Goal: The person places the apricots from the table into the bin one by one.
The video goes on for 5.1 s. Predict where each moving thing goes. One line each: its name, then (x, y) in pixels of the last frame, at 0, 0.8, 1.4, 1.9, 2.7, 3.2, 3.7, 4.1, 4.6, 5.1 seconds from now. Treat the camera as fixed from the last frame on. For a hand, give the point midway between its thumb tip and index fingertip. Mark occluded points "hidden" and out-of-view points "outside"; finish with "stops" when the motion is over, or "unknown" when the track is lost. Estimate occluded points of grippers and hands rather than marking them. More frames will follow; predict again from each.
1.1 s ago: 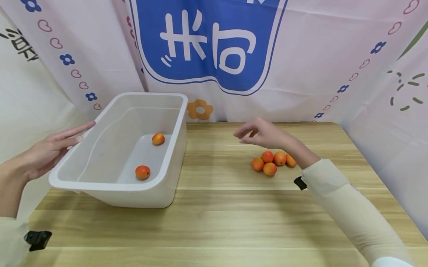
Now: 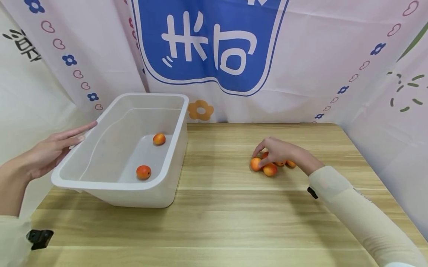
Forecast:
yellow-orange apricot: (256, 164) (255, 158) (254, 155) (255, 154) (250, 149) (246, 140) (236, 133) (225, 126) (211, 119) (196, 113)
right hand: (249, 163) (247, 159) (244, 156) (245, 156) (240, 150) (238, 141) (227, 134) (217, 127) (204, 120) (189, 114)

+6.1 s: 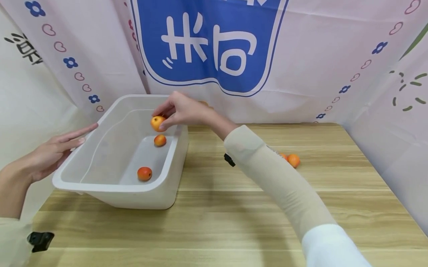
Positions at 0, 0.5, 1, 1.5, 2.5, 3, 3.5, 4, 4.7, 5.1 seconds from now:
yellow-orange apricot: (158, 123) (150, 134) (137, 144) (136, 150) (162, 159) stops
right hand: (150, 123) (141, 135) (129, 146) (128, 151) (134, 147) (133, 145) (159, 136) (208, 125) (245, 142) (260, 147)

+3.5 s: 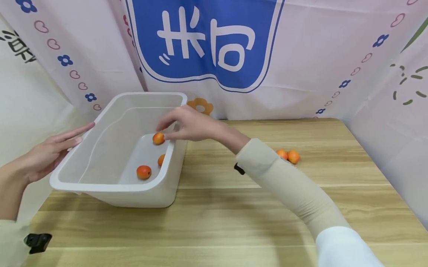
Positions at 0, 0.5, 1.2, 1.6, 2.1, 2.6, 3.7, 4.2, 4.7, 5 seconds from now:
red-orange apricot: (269, 155) (269, 155) (269, 155) (269, 155) (269, 155) (267, 154) (261, 150) (256, 146) (250, 143) (249, 142)
right hand: (156, 134) (206, 123) (244, 139) (259, 144) (261, 150) (258, 149) (252, 149) (248, 145) (243, 143) (240, 142)

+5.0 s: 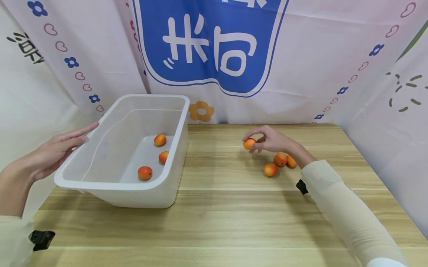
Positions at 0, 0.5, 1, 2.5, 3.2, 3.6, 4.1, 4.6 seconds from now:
red-orange apricot: (249, 144) (241, 137) (222, 128) (175, 125) (154, 134) (143, 140) (136, 146) (141, 150)
right hand: (241, 145) (231, 138) (213, 129) (168, 125) (145, 136) (133, 144) (125, 151) (131, 155)

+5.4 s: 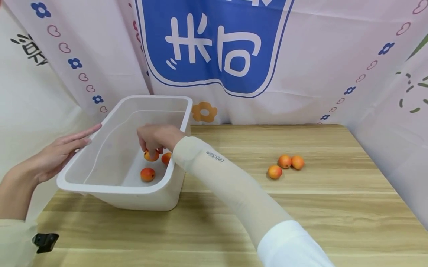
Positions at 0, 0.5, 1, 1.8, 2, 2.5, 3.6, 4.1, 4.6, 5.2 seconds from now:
red-orange apricot: (151, 155) (145, 147) stops
red and yellow apricot: (275, 172) (275, 172) (275, 172) (275, 172) (275, 172) (275, 172) (275, 172) (270, 168) (267, 165) (255, 158)
right hand: (143, 156) (138, 155) (143, 149) (197, 149) (212, 150) (246, 157) (267, 173) (261, 169) (256, 164) (246, 158)

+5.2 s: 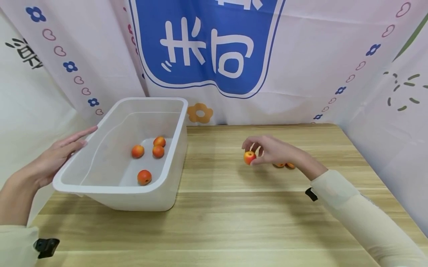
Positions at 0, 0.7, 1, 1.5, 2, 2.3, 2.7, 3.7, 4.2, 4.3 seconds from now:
red and yellow apricot: (249, 157) (231, 146) (229, 142) (222, 134) (210, 129) (197, 126) (180, 126) (145, 134) (134, 140) (133, 142)
right hand: (241, 158) (223, 148) (221, 145) (213, 135) (201, 130) (189, 127) (172, 127) (137, 136) (127, 143) (125, 144)

